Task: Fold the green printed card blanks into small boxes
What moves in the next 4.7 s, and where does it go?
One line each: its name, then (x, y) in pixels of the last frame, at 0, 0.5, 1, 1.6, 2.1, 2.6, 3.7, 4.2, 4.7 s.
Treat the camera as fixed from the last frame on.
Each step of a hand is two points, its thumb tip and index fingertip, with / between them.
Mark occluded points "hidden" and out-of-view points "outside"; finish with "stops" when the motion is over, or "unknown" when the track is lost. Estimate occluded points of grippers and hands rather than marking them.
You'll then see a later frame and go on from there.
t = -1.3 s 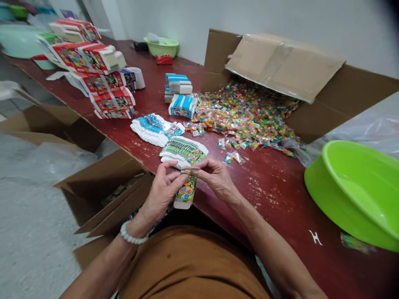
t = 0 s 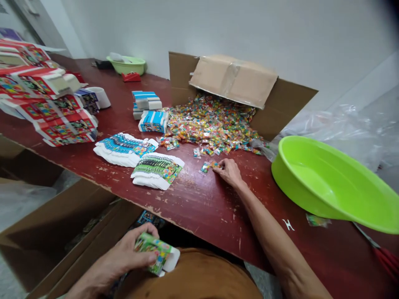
green printed card box: (156, 252) (162, 219) (172, 221) (169, 222) (166, 223) (165, 218) (166, 217) (161, 218) (91, 217)
small colorful candy packet: (215, 165) (179, 199) (175, 204) hidden hidden hidden hidden hidden hidden
left hand: (159, 258)/(160, 243) (168, 227)/(163, 222) (182, 231)/(176, 217) (171, 200)/(179, 210) (167, 195)/(176, 205) (163, 191)/(178, 203) (163, 193)/(177, 190) (160, 195)/(171, 188) unknown
right hand: (215, 167)/(220, 166) (184, 190)/(179, 187) (179, 194)/(177, 199) (172, 206)/(170, 199) (172, 208)/(169, 208) (168, 206)/(170, 196) (167, 200)/(169, 200) (162, 211)/(162, 203) (170, 173)/(181, 165)

